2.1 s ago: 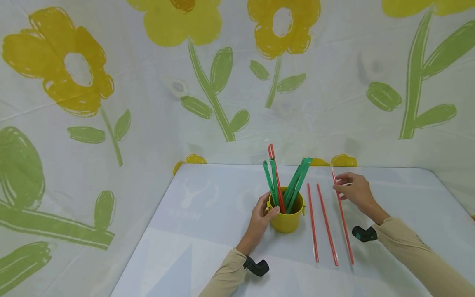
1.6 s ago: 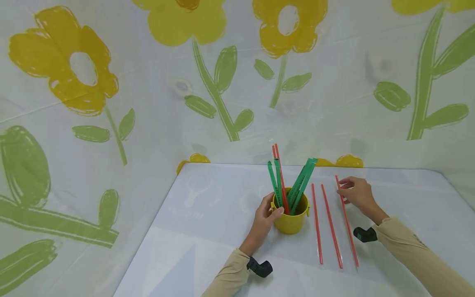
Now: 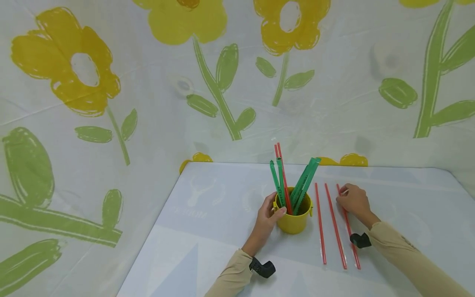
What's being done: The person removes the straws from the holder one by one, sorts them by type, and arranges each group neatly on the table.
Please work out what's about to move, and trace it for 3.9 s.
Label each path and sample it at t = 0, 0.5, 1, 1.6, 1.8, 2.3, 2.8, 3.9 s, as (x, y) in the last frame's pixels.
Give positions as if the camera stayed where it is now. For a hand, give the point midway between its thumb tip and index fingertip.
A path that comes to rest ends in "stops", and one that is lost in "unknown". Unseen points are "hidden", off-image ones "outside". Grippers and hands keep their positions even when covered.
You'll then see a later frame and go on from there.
right hand: (341, 198) (342, 190) (343, 177) (342, 166) (341, 164) (336, 157) (325, 154) (292, 160)

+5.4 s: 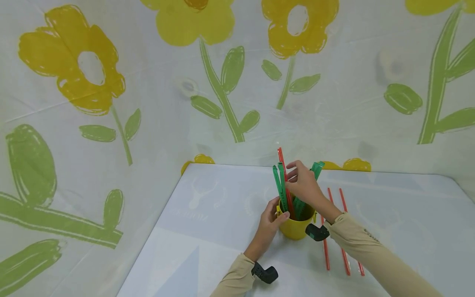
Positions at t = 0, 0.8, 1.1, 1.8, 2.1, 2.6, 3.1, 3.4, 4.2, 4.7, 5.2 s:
red wrapped straw: (286, 183) (295, 181) (300, 178) (310, 171) (314, 167) (324, 161) (333, 159) (340, 158) (353, 169) (361, 178) (365, 185)
right hand: (285, 175) (292, 171) (298, 167) (310, 157) (315, 153) (326, 147) (337, 145) (343, 146) (354, 154) (361, 160) (366, 165)

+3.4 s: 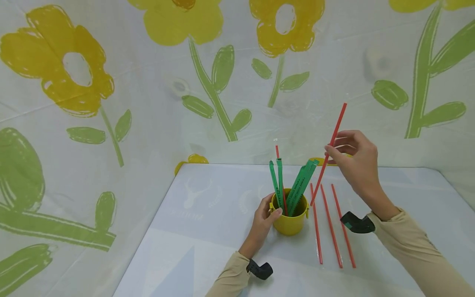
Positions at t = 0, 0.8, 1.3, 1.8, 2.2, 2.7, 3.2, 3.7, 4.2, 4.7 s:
red wrapped straw: (328, 154) (342, 165) (350, 173) (354, 180) (358, 185) (360, 193) (364, 204) (364, 215) (359, 225) (358, 227)
right hand: (331, 142) (342, 150) (350, 155) (354, 160) (357, 164) (360, 172) (361, 182) (360, 195) (355, 204) (354, 209)

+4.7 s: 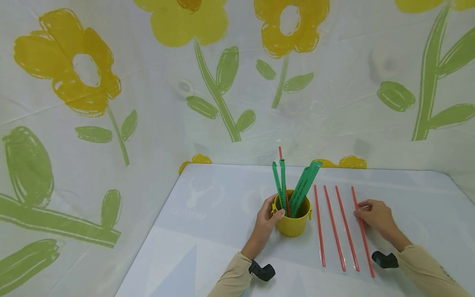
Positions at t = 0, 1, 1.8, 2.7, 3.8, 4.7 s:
right hand: (359, 211) (360, 207) (356, 187) (351, 172) (327, 163) (301, 166)

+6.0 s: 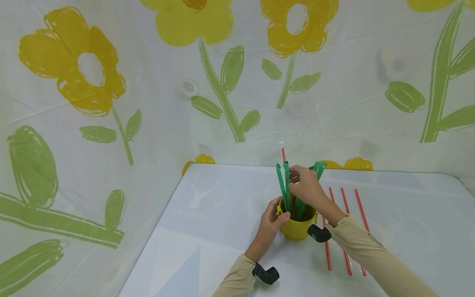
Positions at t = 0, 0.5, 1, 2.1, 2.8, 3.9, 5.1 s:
red wrapped straw: (289, 184) (288, 184) (292, 181) (306, 169) (327, 160) (364, 180) (381, 200)
right hand: (288, 178) (285, 180) (289, 174) (305, 154) (328, 145) (364, 160) (379, 178)

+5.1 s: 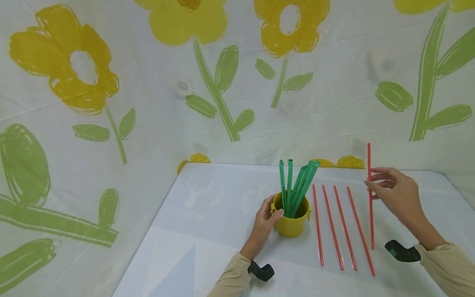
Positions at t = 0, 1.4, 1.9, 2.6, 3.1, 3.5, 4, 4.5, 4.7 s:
red wrapped straw: (370, 196) (376, 223) (376, 230) (379, 231) stops
right hand: (369, 176) (370, 204) (371, 212) (372, 209) (371, 200) (363, 190) (346, 184) (321, 184) (313, 182)

